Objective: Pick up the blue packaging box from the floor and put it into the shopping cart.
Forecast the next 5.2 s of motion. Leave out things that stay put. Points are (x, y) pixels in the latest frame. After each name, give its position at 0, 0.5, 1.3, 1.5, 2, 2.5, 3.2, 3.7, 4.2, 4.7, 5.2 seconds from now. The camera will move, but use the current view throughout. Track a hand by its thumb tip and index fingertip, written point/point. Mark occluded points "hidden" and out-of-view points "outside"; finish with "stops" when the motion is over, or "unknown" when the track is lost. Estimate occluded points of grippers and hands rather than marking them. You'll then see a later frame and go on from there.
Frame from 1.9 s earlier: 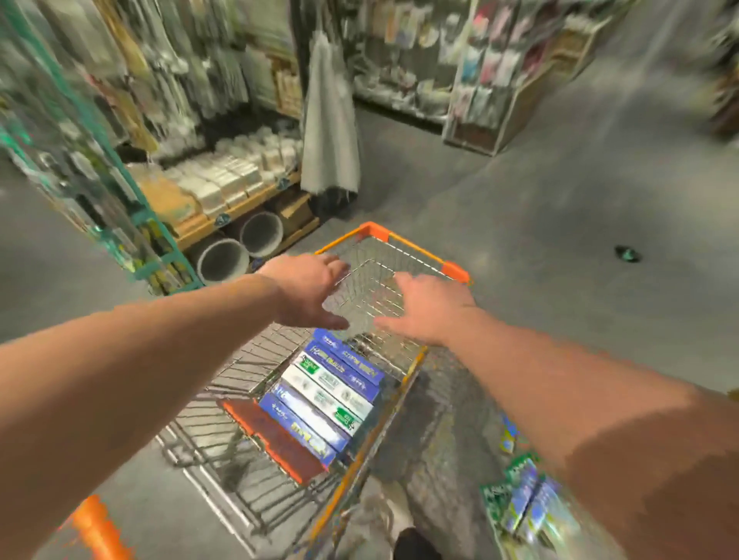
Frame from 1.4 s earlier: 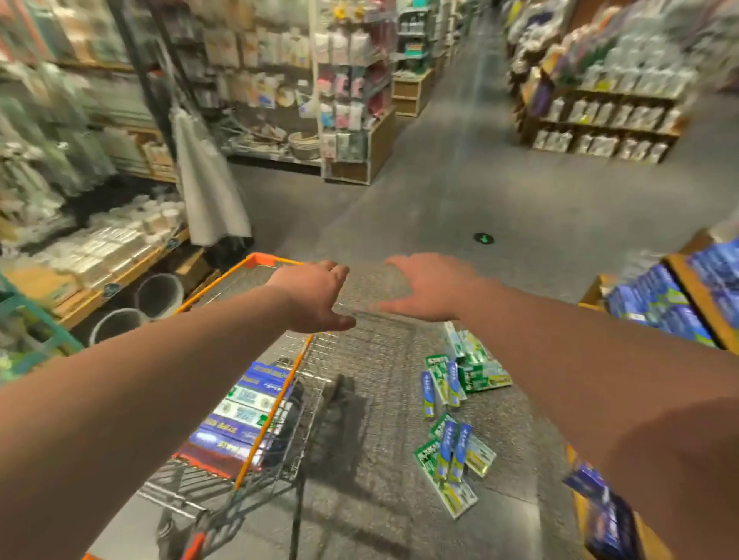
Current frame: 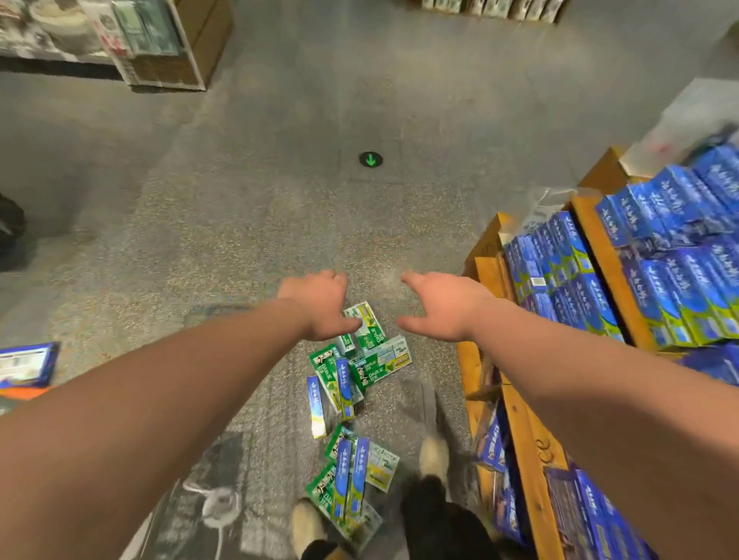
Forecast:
blue toothpaste box: (315, 406) (315, 406) (313, 394) (314, 402) (318, 383) (336, 391) (309, 372) (248, 316) (90, 474) hidden hidden
blue toothpaste box: (344, 387) (344, 387) (342, 386) (344, 389) (335, 383) (340, 384) (313, 376) (250, 339) outside hidden hidden
left hand: (363, 318)/(340, 274) (371, 287)/(352, 274) (325, 397)/(311, 395) (323, 407)/(302, 402) (324, 384)/(315, 384) (351, 390)/(320, 378) (310, 384)/(292, 366) (257, 352)/(228, 303) (123, 555)/(65, 445) unknown
right hand: (397, 318)/(405, 272) (372, 295)/(371, 280) (343, 380)/(329, 376) (344, 384)/(329, 380) (334, 374)/(333, 375) (339, 375)/(321, 371) (322, 367)/(305, 357) (271, 341)/(252, 303) (180, 543)/(125, 436) unknown

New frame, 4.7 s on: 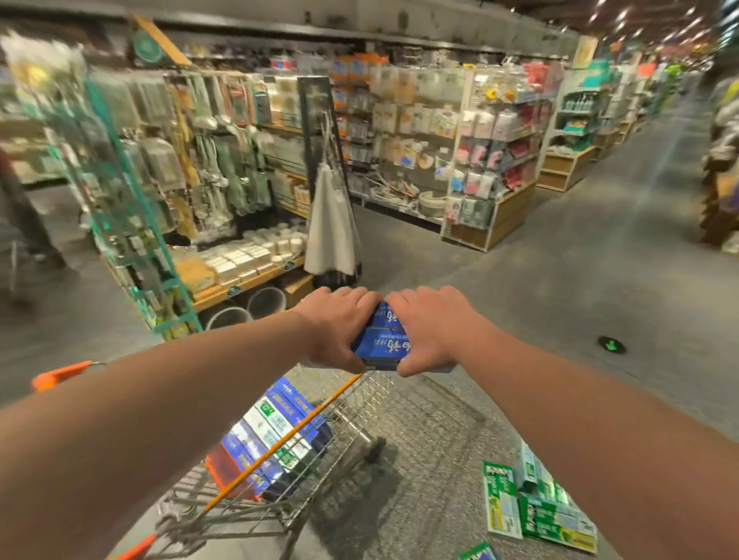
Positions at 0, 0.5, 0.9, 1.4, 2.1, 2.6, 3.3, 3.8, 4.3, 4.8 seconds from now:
blue toothpaste box: (383, 320) (235, 325) (244, 363) (246, 438) (242, 443) stops
blue toothpaste box: (383, 348) (219, 344) (232, 374) (232, 448) (229, 451) (223, 462) stops
left hand: (368, 370)/(375, 304) (216, 360)/(236, 311) (221, 381)/(249, 349) (224, 449)/(249, 423) (222, 459)/(253, 426) (214, 451)/(246, 422) (236, 409)/(256, 370) (400, 506)/(413, 449) (496, 528)/(486, 486) outside/(477, 550)
right hand: (396, 372)/(397, 315) (232, 364)/(250, 319) (230, 390)/(256, 357) (256, 439)/(253, 449) (210, 465)/(252, 458) (246, 443)/(261, 429) (250, 419)/(284, 390) (435, 519)/(472, 476) (512, 531)/(531, 496) outside/(511, 549)

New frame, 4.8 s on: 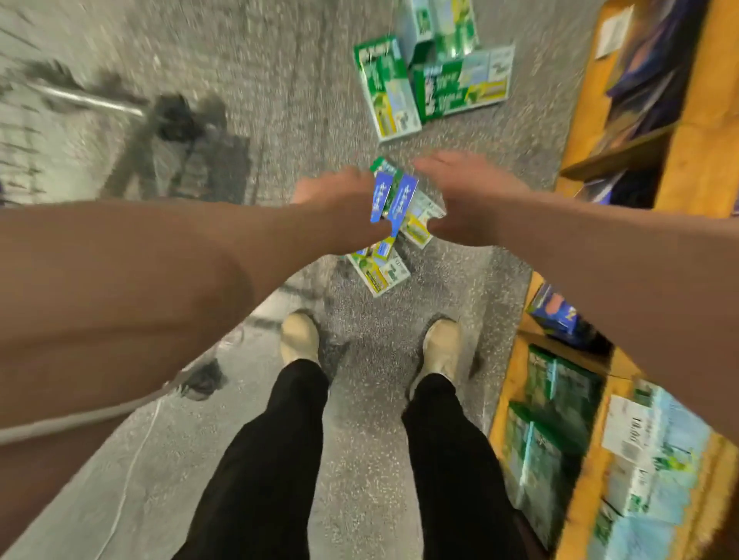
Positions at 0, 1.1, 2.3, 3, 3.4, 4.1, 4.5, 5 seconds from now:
pair of blue toothpaste boxes: (389, 208) (382, 218) (373, 127) hidden hidden hidden outside outside
left hand: (391, 221)/(362, 190) (400, 239)/(359, 208) (345, 173)/(344, 75) unknown
right hand: (419, 221)/(416, 158) (394, 207)/(371, 196) (411, 162)/(395, 78) unknown

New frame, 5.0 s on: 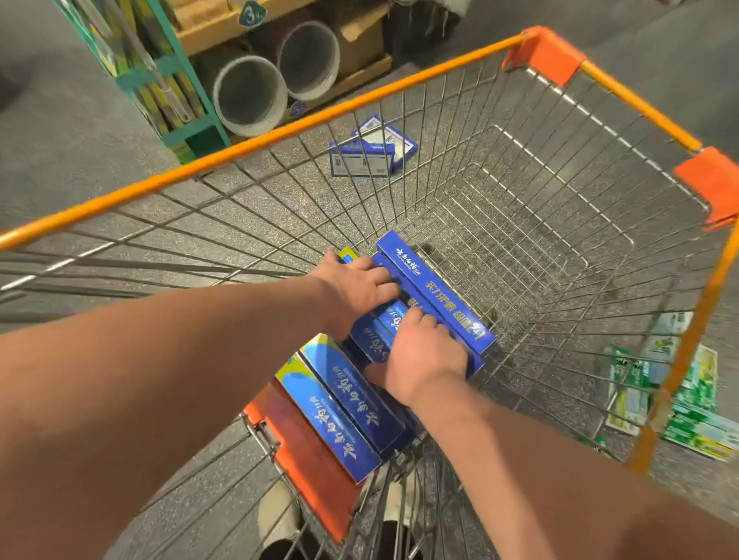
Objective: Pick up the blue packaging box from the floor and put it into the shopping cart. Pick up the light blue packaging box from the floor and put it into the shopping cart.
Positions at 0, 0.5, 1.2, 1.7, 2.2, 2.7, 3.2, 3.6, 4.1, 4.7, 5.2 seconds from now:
pair of blue toothpaste boxes: (383, 327) (387, 331) (382, 347) stops
green and light blue Darlie box: (577, 532) (577, 532) (577, 532) (577, 532) (577, 532) (577, 532) (577, 532) (577, 532) (577, 532) (560, 525) (562, 518)
left hand: (337, 337)/(393, 288) (356, 359)/(403, 291) (373, 346)/(369, 282) unknown
right hand: (363, 367)/(415, 316) (367, 366)/(419, 314) (384, 349)/(414, 327) unknown

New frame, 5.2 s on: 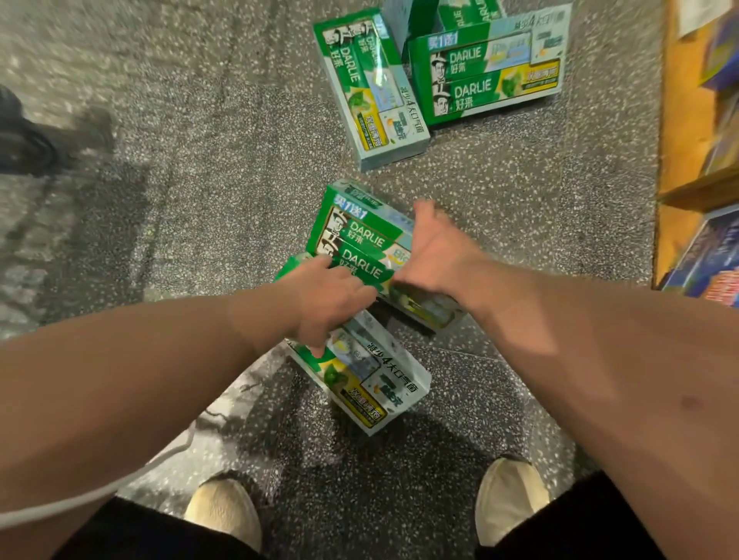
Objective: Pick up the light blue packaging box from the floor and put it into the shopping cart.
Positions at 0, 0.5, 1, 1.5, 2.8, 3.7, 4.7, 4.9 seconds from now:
green and light blue Darlie box: (351, 349) (358, 307) (359, 298) (364, 293) hidden hidden hidden hidden
green and light blue Darlie box: (386, 254) (365, 246) (361, 260) (367, 257) hidden hidden hidden hidden
left hand: (322, 359)/(359, 302) (329, 292)/(345, 260) (351, 313)/(336, 226) (337, 310)/(343, 243) unknown
right hand: (395, 284)/(413, 222) (381, 279)/(380, 269) (376, 339)/(368, 255) (381, 333)/(371, 223) unknown

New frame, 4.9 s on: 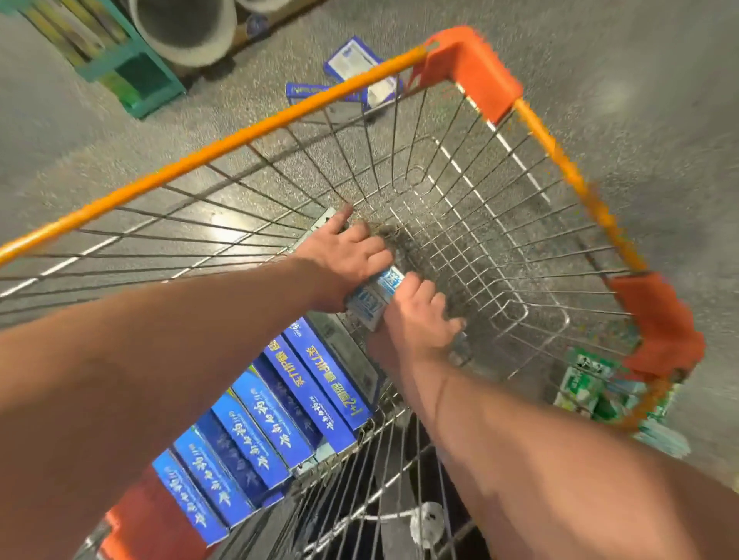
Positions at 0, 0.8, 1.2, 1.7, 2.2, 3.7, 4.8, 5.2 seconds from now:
green and light blue Darlie box: (367, 304) (352, 330) (352, 333) (344, 321) (344, 321) hidden hidden hidden
green and light blue Darlie box: (389, 282) (366, 312) (371, 316) (371, 315) (371, 315) hidden hidden hidden
green and light blue Darlie box: (642, 359) (642, 359) (642, 359) (642, 359) (642, 359) (642, 359) (635, 364) (626, 354)
green and light blue Darlie box: (629, 437) (629, 437) (629, 437) (629, 437) (629, 437) (629, 437) (628, 431) (645, 409)
left hand: (351, 294)/(384, 254) (341, 346)/(369, 285) (340, 349)/(380, 280) (429, 423)/(481, 285) unknown
right hand: (412, 303)/(400, 308) (347, 335)/(381, 309) (383, 341)/(403, 319) (501, 451)/(583, 385) unknown

